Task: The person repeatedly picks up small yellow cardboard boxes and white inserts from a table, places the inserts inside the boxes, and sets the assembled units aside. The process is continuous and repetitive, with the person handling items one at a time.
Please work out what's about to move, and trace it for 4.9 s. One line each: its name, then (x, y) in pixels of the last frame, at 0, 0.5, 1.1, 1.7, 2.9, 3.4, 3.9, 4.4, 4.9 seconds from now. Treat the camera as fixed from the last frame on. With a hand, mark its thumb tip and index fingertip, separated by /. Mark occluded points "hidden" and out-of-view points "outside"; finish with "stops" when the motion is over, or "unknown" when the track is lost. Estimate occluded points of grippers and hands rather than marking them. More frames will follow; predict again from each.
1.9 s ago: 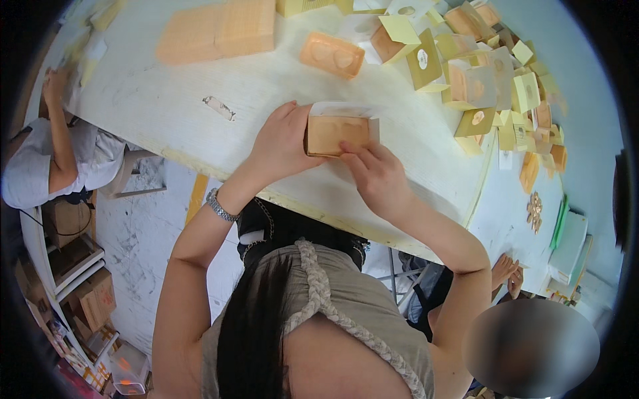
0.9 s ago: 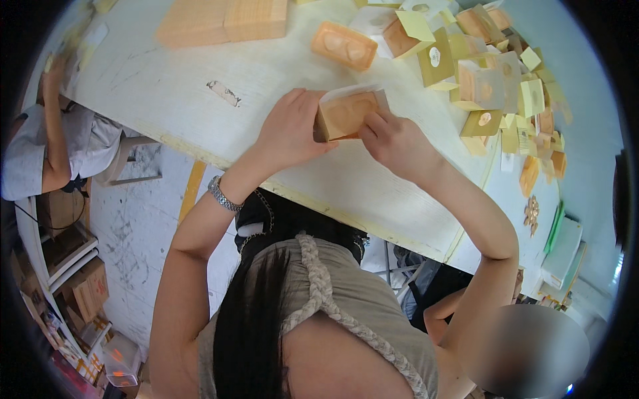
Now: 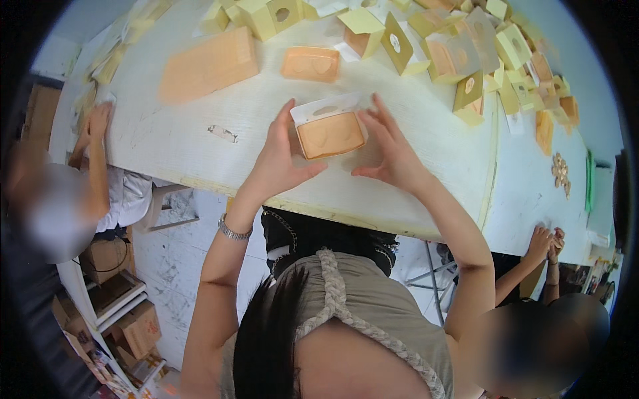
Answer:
yellow cardboard box: (329, 128) (325, 133) (327, 133) (321, 146) hidden hidden hidden hidden hidden
orange plastic insert tray: (330, 135) (328, 138) (327, 137) (318, 151) hidden hidden hidden hidden hidden
yellow cardboard box: (404, 47) (404, 47) (404, 47) (404, 47) (269, 120) (263, 135) (260, 123) (234, 130) (332, 155)
orange plastic insert tray: (310, 64) (310, 64) (310, 64) (310, 64) (310, 64) (306, 51) (370, 91) (386, 84) (370, 162)
left hand: (322, 157)/(301, 106) (327, 159)/(323, 95) (325, 163)/(321, 101) (320, 170)/(291, 106) (281, 151)/(229, 119) (271, 163)/(221, 129) (276, 151)/(221, 124) (253, 159)/(200, 134) (316, 181)/(293, 116)
right hand: (356, 162)/(356, 125) (352, 165)/(349, 135) (351, 164)/(352, 134) (332, 171)/(321, 159) (303, 94)/(303, 87) (306, 49)/(320, 49) (378, 112)/(382, 109) (392, 103)/(388, 68) (389, 179)/(369, 154)

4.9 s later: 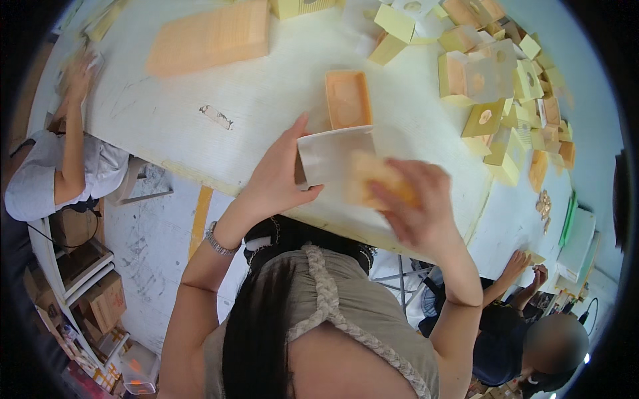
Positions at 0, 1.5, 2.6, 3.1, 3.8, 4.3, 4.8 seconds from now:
orange plastic insert tray: (379, 182) (338, 153) (331, 155) (340, 159) hidden hidden hidden
yellow cardboard box: (419, 13) (419, 13) (419, 13) (419, 13) (419, 13) (264, 129) (275, 113)
orange plastic insert tray: (348, 99) (348, 99) (348, 99) (348, 99) (348, 99) (348, 99) (361, 86)
left hand: (312, 185)/(301, 112) (315, 176)/(311, 120) (315, 174)/(308, 107) (308, 184)/(317, 115) (296, 153)/(298, 110) (295, 137)/(243, 84) (280, 144)/(241, 105)
right hand: (393, 200)/(381, 174) (365, 182)/(354, 165) (322, 186)/(315, 152) (336, 192)/(327, 177) (467, 29)/(483, 27) (295, 164)/(287, 159) (365, 117)/(374, 115)

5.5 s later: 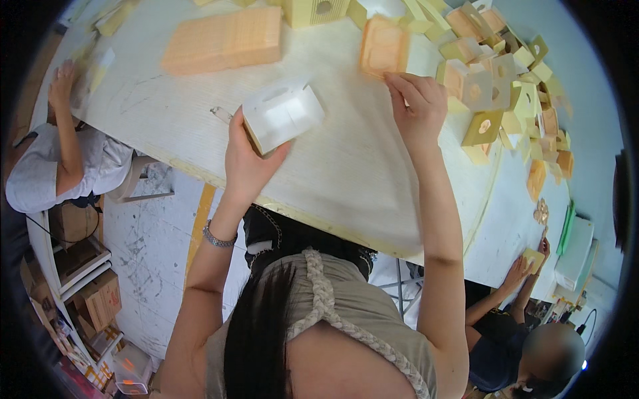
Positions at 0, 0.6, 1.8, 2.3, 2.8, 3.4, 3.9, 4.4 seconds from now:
yellow cardboard box: (283, 117) (283, 118) (316, 128) (324, 132) (324, 132) hidden hidden hidden
orange plastic insert tray: (384, 48) (386, 119) (311, 135) (322, 138) (319, 138) hidden hidden hidden
yellow cardboard box: (374, 9) (374, 9) (374, 9) (374, 9) (374, 9) (374, 9) (299, 110) (306, 112)
orange plastic insert tray: hidden (392, 43) (392, 43) (392, 43) (392, 43) (408, 40) (426, 190) (402, 116)
left hand: (287, 143)/(248, 107) (288, 147)/(252, 109) (314, 162)/(286, 124) (313, 166)/(291, 120) (310, 161)/(299, 119) (308, 158)/(297, 111) (306, 138)/(276, 106) (309, 138)/(282, 105)
right hand: (390, 84)/(390, 76) (409, 159)/(423, 143) (351, 156)/(335, 133) (366, 168)/(356, 149) (315, 169)/(300, 141) (375, 28)/(374, 20) (424, 160)/(435, 154) (392, 128)/(397, 122)

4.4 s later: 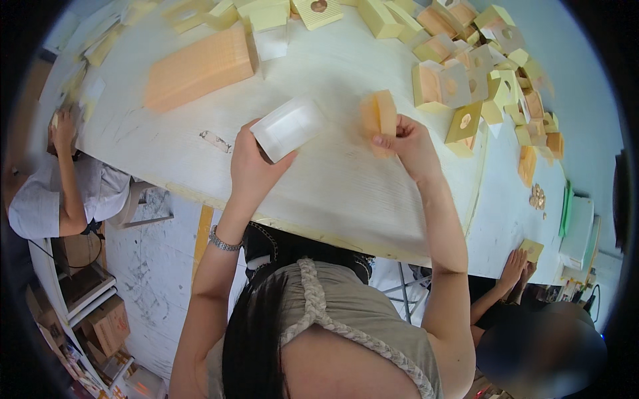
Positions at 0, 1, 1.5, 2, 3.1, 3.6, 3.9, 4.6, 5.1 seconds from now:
yellow cardboard box: (288, 129) (295, 128) (303, 124) (303, 126) (305, 128) (306, 130) (528, 15) hidden hidden
orange plastic insert tray: (379, 122) (292, 138) (297, 131) (299, 132) (298, 134) (305, 132) hidden hidden hidden
yellow cardboard box: (318, 11) (318, 11) (318, 11) (318, 11) (318, 11) (318, 11) (318, 11) (300, 108) (266, 117)
orange plastic insert tray: hidden hidden hidden hidden hidden hidden hidden (302, 44) (340, 58)
left hand: (293, 153)/(265, 124) (300, 159)/(276, 109) (301, 156)/(275, 117) (296, 156)/(276, 116) (299, 155)/(278, 110) (293, 154)/(265, 99) (292, 149)/(254, 95) (289, 135)/(247, 91) (269, 153)/(227, 114)
right hand: (372, 135)/(376, 128) (312, 150)/(294, 130) (332, 150)/(314, 130) (337, 133)/(323, 122) (326, 153)/(311, 132) (308, 159)/(297, 154) (433, 18)/(442, 7) (337, 74)/(332, 72) (338, 80)/(350, 85)

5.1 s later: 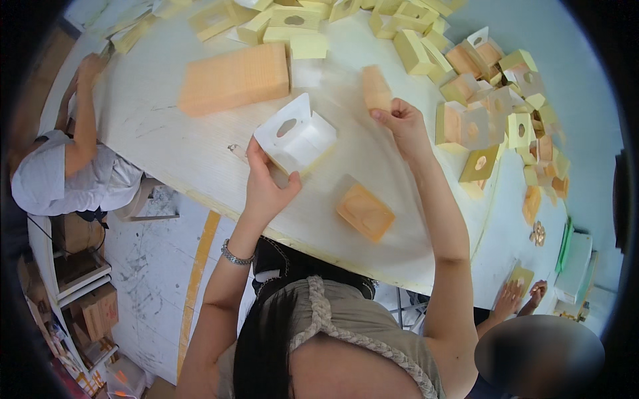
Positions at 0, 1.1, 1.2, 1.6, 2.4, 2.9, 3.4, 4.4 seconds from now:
yellow cardboard box: (297, 138) (308, 135) (309, 137) (310, 140) (312, 136) (318, 137) stops
orange plastic insert tray: (375, 90) (385, 176) (385, 164) (304, 151) (310, 147) (317, 147) stops
left hand: (295, 174)/(259, 129) (300, 166)/(274, 107) (300, 166)/(274, 108) (303, 172)/(277, 108) (307, 170)/(279, 107) (309, 171)/(282, 109) (309, 171)/(281, 108) (309, 174)/(288, 110)
right hand: (370, 111)/(380, 117) (401, 191)/(397, 164) (394, 189)/(388, 163) (337, 162)/(314, 149) (344, 169)/(322, 146) (321, 179)/(304, 162) (344, 165)/(343, 152) (344, 157)/(344, 155)

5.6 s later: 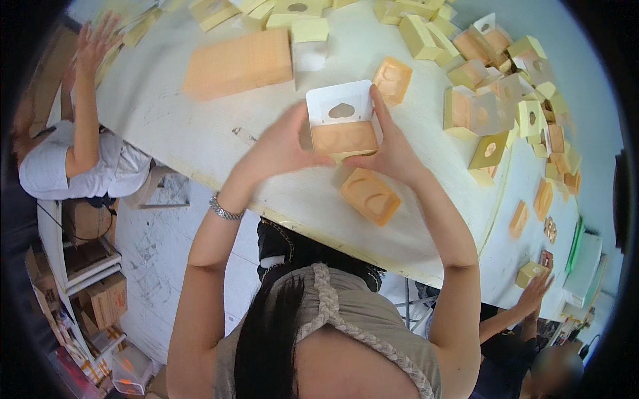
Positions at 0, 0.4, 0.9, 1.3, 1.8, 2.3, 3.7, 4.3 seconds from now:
yellow cardboard box: (310, 42) (325, 40) (324, 118) (321, 108) (346, 117) (348, 116) stops
orange plastic insert tray: (391, 81) (391, 82) (409, 120) (365, 139) (337, 129) (337, 125) (346, 126) (346, 123)
left hand: (325, 145)/(310, 93) (289, 50)/(291, 32) (322, 108)/(316, 49) (309, 145)/(303, 74) (336, 155)/(331, 102) (334, 151)/(329, 100) (337, 146)/(327, 98) (332, 137)/(326, 100)
right hand: (349, 157)/(369, 94) (394, 106)/(397, 92) (420, 137)/(444, 121) (376, 157)/(361, 127) (350, 147)/(340, 132) (361, 145)/(338, 131) (379, 138)/(372, 129) (335, 153)/(328, 121)

